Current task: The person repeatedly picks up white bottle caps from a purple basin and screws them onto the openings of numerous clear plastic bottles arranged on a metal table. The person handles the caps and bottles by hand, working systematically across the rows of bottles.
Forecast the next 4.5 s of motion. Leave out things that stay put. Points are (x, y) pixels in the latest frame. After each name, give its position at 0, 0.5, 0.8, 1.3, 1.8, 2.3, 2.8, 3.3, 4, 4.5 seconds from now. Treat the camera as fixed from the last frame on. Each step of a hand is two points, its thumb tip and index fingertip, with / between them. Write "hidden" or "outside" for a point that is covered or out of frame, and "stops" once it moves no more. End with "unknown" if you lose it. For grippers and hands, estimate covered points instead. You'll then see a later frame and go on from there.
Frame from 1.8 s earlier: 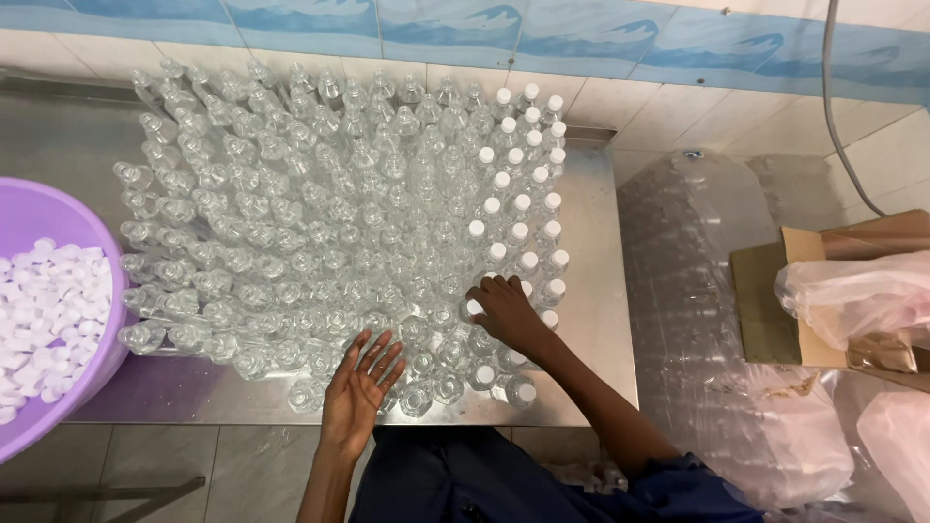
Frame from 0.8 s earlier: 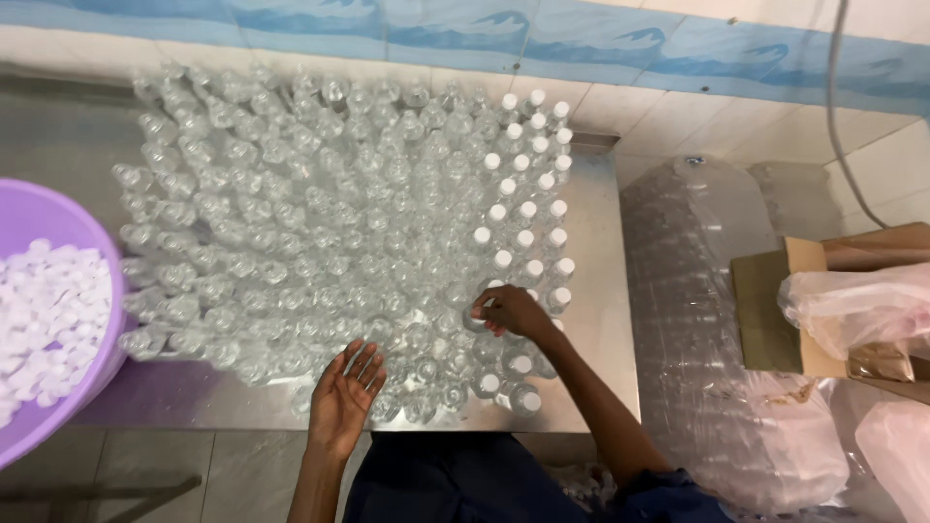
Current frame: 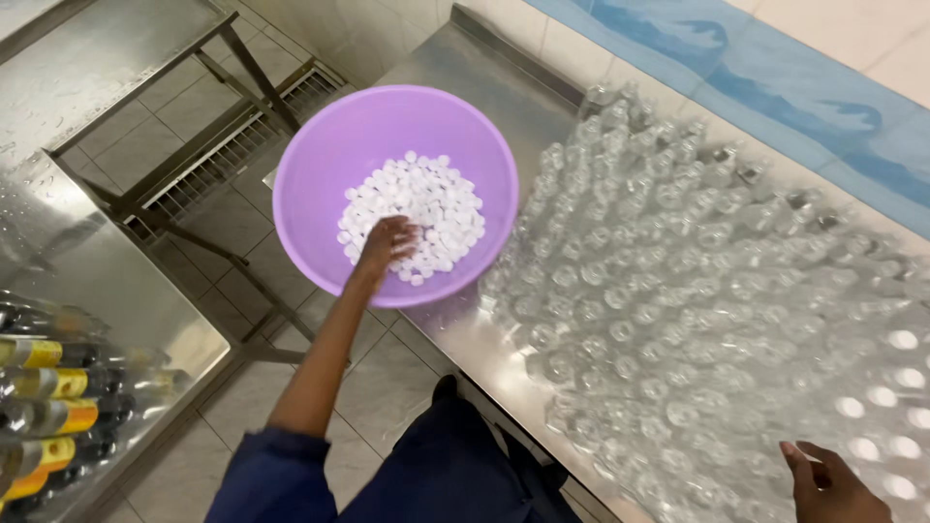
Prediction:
handful of white caps: hidden hidden (403, 212) (391, 193) (510, 280) (603, 407) (633, 420) (651, 434) (654, 437) (669, 498)
white bottle cap: hidden hidden hidden hidden hidden (666, 418) (808, 498) (823, 502) (815, 501) (843, 518)
left hand: (396, 219)/(408, 221) (413, 219)/(389, 199) (418, 212)/(406, 207) (386, 184)/(397, 181) (511, 261)/(529, 273) (621, 389)/(631, 405) (646, 406)/(654, 411) (662, 419)/(669, 422) (671, 423)/(676, 425) (702, 506)/(688, 499)
right hand: (788, 445)/(797, 453) (700, 458)/(703, 461) (652, 445)/(660, 444) (663, 424)/(666, 417) (522, 313)/(532, 291) (645, 407)/(645, 390) (779, 489)/(796, 480) (803, 490)/(799, 478) (794, 487)/(791, 481) (692, 517)/(682, 487)

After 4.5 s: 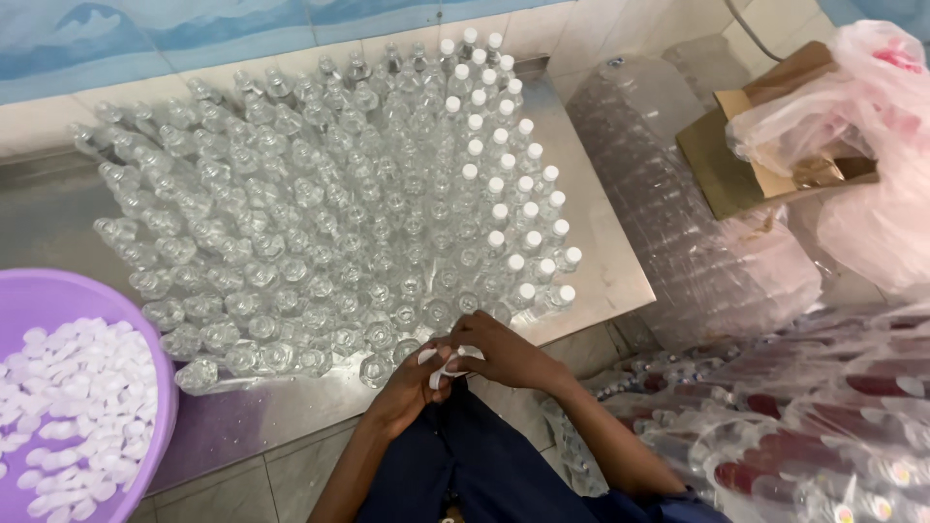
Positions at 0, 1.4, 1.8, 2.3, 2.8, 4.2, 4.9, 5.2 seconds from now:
handful of white caps: (433, 368) (381, 380) (401, 375) (430, 369) (395, 360) (423, 347) (433, 350) (389, 371)
white bottle cap: (468, 353) (499, 313) stops
white bottle cap: hidden hidden hidden (465, 358) (495, 283) stops
white bottle cap: hidden hidden hidden hidden hidden (475, 283) (474, 263) (473, 256)
left hand: (449, 349)/(446, 352) (381, 359)/(391, 351) (401, 355)/(416, 346) (430, 348)/(450, 330) (409, 345)/(408, 334) (427, 320)/(426, 328) (425, 324)/(443, 324) (385, 350)/(397, 336)
right hand: (447, 363)/(435, 351) (501, 306)/(492, 305) (499, 309)/(507, 292) (436, 376)/(437, 364) (488, 298)/(487, 279) (471, 293)/(465, 278) (484, 252)/(459, 244) (472, 266)/(460, 254)

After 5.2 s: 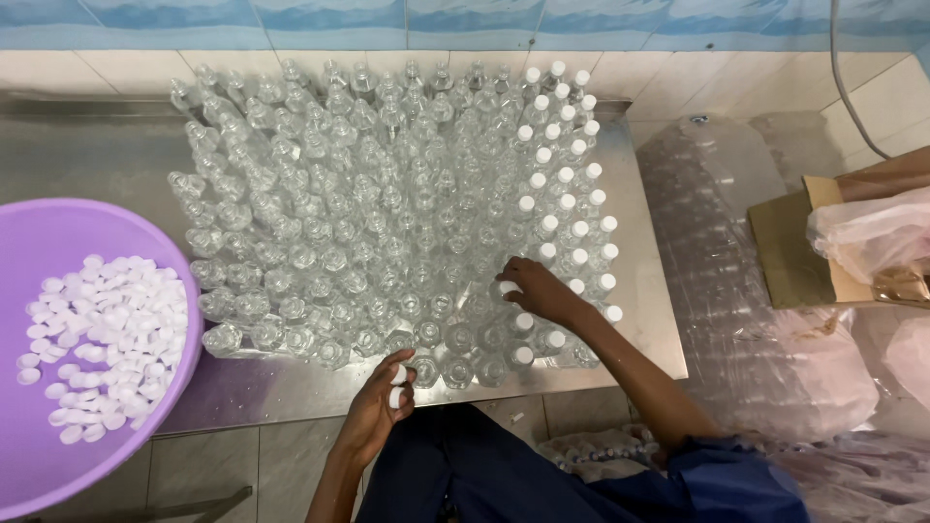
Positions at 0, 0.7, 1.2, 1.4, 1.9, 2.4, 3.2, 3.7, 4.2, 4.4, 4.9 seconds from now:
handful of white caps: (397, 385) (394, 389) (412, 375) (427, 390) (411, 389) (395, 389) hidden hidden hidden hidden hidden
white bottle cap: hidden hidden hidden (438, 358) (514, 262) (512, 260) (509, 261) stops
white bottle cap: hidden hidden hidden hidden hidden hidden hidden (452, 340) (516, 233) stops
left hand: (398, 364)/(413, 352) (394, 365)/(410, 359) (408, 342)/(438, 343) (434, 345)/(457, 347) (428, 372)/(434, 350) (407, 371)/(417, 355) (422, 353)/(428, 332) (474, 345)/(454, 308) (404, 331)/(400, 317) (379, 347)/(381, 335) (348, 349)/(357, 340)
right hand: (504, 298)/(495, 283) (500, 297)/(501, 285) (494, 295)/(499, 275) (445, 370)/(435, 346) (508, 269)/(509, 254) (506, 259)/(506, 259) (502, 265)/(508, 257) (458, 358)/(438, 348) (512, 241)/(513, 226) (509, 244)/(509, 229) (503, 236)/(506, 236)

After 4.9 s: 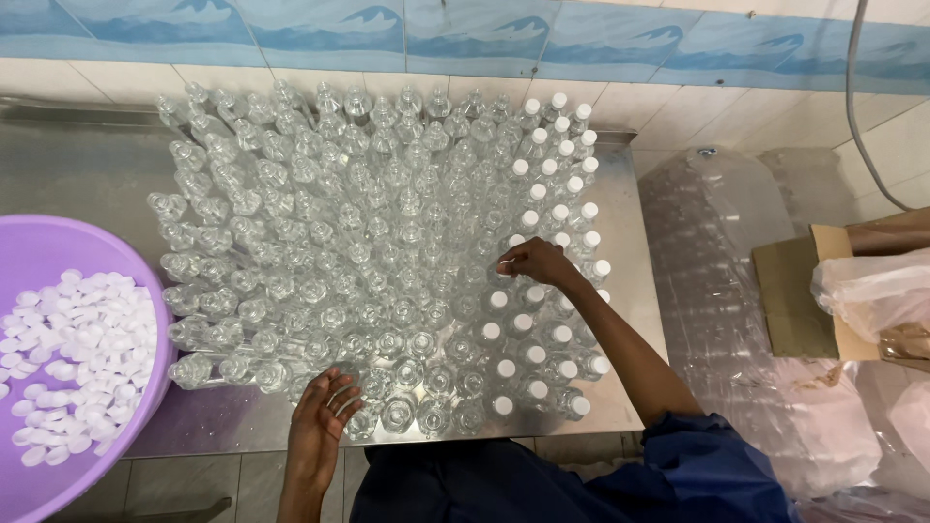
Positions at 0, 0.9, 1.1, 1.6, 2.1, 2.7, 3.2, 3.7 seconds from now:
white bottle cap: (506, 267) (486, 274) stops
handful of white caps: hidden hidden hidden (125, 321) (134, 337) (95, 356) (83, 383) (74, 370)
left hand: (324, 381)/(336, 370) (137, 391)/(153, 377) (55, 366)/(71, 358) (137, 316)/(127, 311) (119, 320)/(146, 311) (71, 338)/(88, 335) (74, 360)/(85, 351) (62, 349)/(80, 340)
right hand: (496, 268)/(499, 266) (503, 287)/(518, 277) (478, 306)/(499, 300) (367, 407)/(378, 392) (358, 434)/(364, 418) (78, 410)/(71, 391) (82, 403)/(74, 387) (87, 391)/(56, 369)

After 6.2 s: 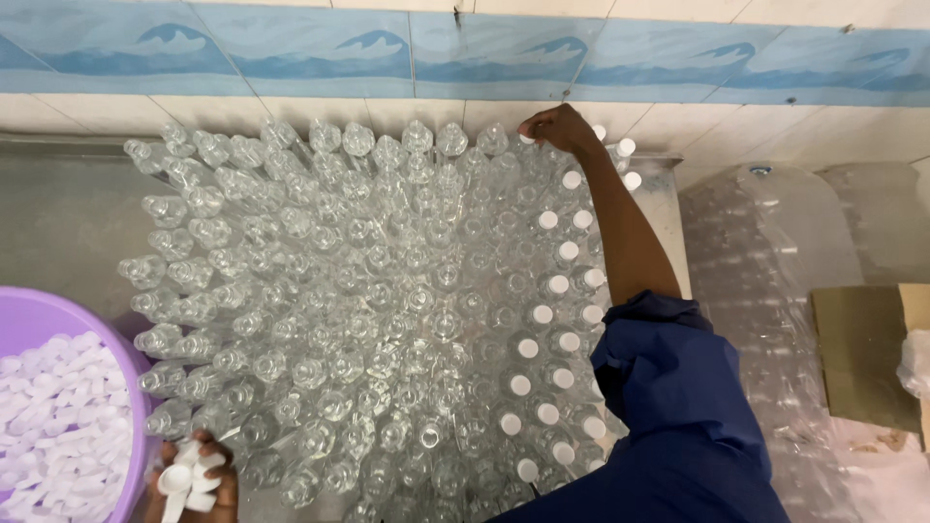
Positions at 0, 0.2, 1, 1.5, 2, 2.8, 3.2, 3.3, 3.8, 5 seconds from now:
handful of white caps: (189, 479) (239, 440) (387, 405) (350, 420) (348, 421) (357, 415) (380, 416) (378, 423) (398, 451) (340, 445)
white bottle cap: hidden hidden (389, 390) (547, 148) (544, 151) (542, 153) stops
white bottle cap: hidden hidden hidden hidden hidden hidden hidden hidden (416, 432) (529, 182)
left hand: (164, 455)/(172, 443) (213, 431)/(226, 405) (366, 372)/(388, 365) (328, 398)/(354, 370) (324, 400)/(349, 374) (333, 394)/(358, 370) (354, 387)/(384, 377) (356, 389)/(383, 383) (400, 409)/(421, 407) (325, 404)/(363, 380)
right hand: (521, 128)/(520, 128) (514, 116)/(521, 109) (396, 398)/(387, 375) (542, 154)/(543, 135) (537, 150)/(541, 149) (540, 152)/(541, 150) (405, 382)/(383, 369) (399, 406)/(375, 393) (424, 449)/(416, 424) (523, 172)/(525, 172)

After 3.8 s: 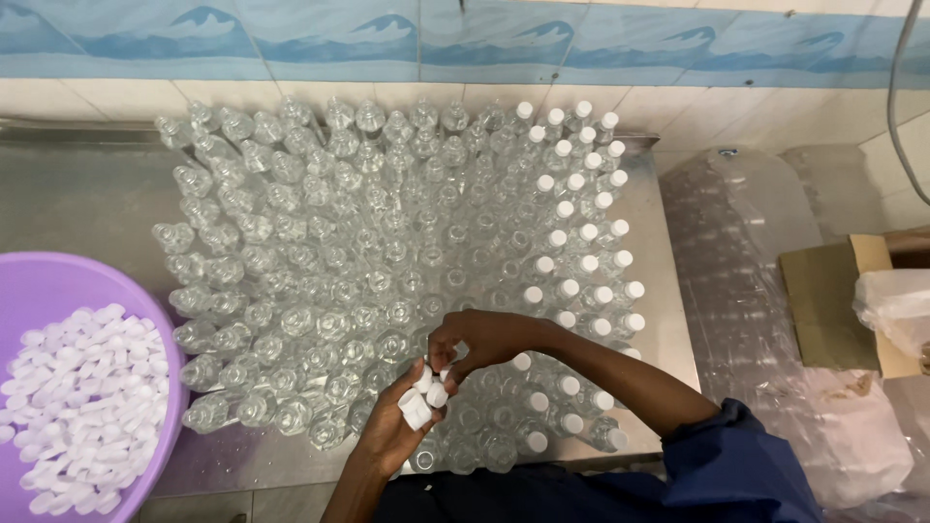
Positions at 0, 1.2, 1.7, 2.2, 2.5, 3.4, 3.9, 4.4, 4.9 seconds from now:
handful of white caps: (421, 400) (364, 401) (366, 399) (393, 390) (414, 399) (380, 404) (383, 401) (397, 386) (396, 398)
white bottle cap: (440, 372) (523, 163) stops
white bottle cap: hidden hidden hidden hidden (408, 367) (526, 207) stops
left hand: (422, 360)/(439, 361) (349, 363)/(382, 344) (351, 364)/(384, 346) (376, 348)/(418, 339) (396, 347)/(434, 350) (373, 368)/(403, 355) (374, 364)/(403, 352) (392, 353)/(415, 344) (396, 362)/(419, 349)
right hand: (447, 391)/(436, 373) (518, 154)/(519, 157) (518, 158)/(520, 158) (424, 299)/(413, 291) (404, 373)/(407, 368) (512, 210)/(519, 202) (520, 203)/(517, 206) (508, 209)/(514, 200) (427, 391)/(424, 376)

